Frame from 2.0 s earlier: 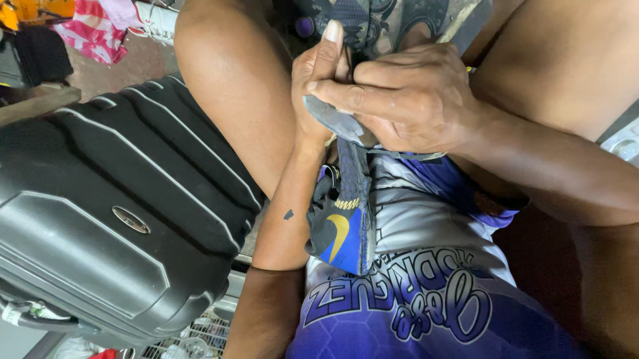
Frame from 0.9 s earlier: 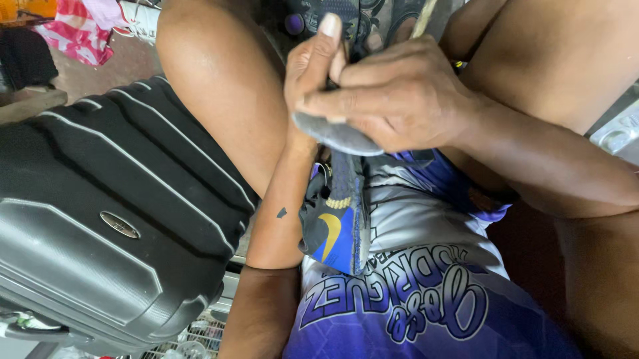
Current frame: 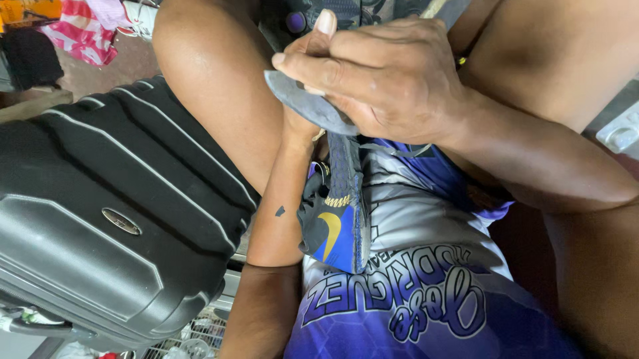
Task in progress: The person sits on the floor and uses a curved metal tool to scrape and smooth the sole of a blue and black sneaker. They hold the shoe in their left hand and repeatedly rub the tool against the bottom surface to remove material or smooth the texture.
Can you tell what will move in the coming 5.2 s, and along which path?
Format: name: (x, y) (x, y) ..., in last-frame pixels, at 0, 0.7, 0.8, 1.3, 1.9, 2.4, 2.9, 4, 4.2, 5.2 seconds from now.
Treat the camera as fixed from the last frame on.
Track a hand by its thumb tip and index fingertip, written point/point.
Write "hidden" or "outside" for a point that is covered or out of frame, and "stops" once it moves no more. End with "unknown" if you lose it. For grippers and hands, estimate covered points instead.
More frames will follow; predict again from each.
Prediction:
blue and black sneaker: (339, 184) (341, 185) (341, 183) (334, 175) (334, 178) (333, 176) (334, 178) (320, 183) (314, 194) (266, 167)
curved metal blade tool: (310, 105) (323, 122) (327, 123) (337, 106) (317, 121) (339, 136) (327, 130) (375, 71) (438, 6) (324, 169)
left hand: (321, 18)/(329, 68) (324, 18)/(329, 74) (321, 17)/(326, 72) (296, 21)/(316, 44) (303, 14)/(314, 65) (295, 17)/(311, 69) (304, 20)/(316, 74) (210, 27)/(270, 75) (150, 45)/(247, 81) (239, 198)/(217, 186)
right hand: (325, 81)/(288, 67) (337, 94)/(303, 87) (340, 98)/(308, 92) (350, 83)/(317, 67) (339, 99)/(298, 93) (350, 110)/(316, 108) (339, 107)/(305, 103) (363, 50)/(332, 38) outside (309, 158)/(301, 150)

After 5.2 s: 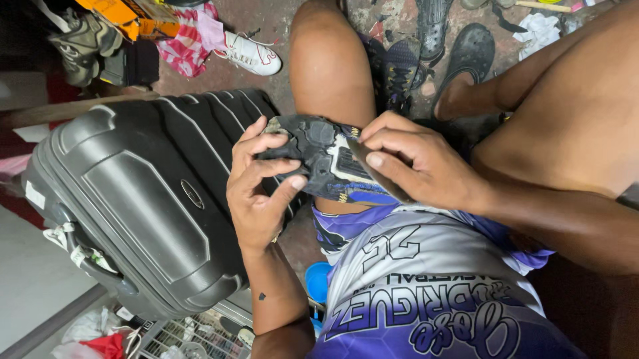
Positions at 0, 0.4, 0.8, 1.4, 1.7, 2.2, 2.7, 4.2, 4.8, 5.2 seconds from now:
blue and black sneaker: (334, 160) (327, 172) (350, 171) (404, 58) (414, 66) (392, 17) (394, 70) (453, 167) (418, 160) (434, 169)
curved metal blade tool: (379, 172) (367, 200) (444, 132) (515, 73) (570, 44) (478, 103) (565, 107) (583, 85) (571, 74) (566, 82)
dark rubber sole trimming: (272, 128) (235, 136) hidden hidden hidden hidden hidden hidden hidden hidden
left hand: (306, 179)/(293, 165) (229, 154)/(234, 146) (287, 202)/(278, 159) (350, 140)/(330, 102) (359, 134)/(341, 74) (361, 116)/(328, 64) (360, 99)/(332, 44) (426, 89)/(441, 75) (416, 108)/(398, 85) (443, 115)/(398, 97)
right hand: (372, 159)/(364, 154) (362, 202)/(354, 179) (441, 109)/(428, 114) (532, 38)/(484, 58) (611, 1)/(549, 39) (510, 68)/(472, 74) (617, 99)/(523, 40) outside/(524, 43) (631, 53)/(510, 48) (620, 63)/(502, 51)

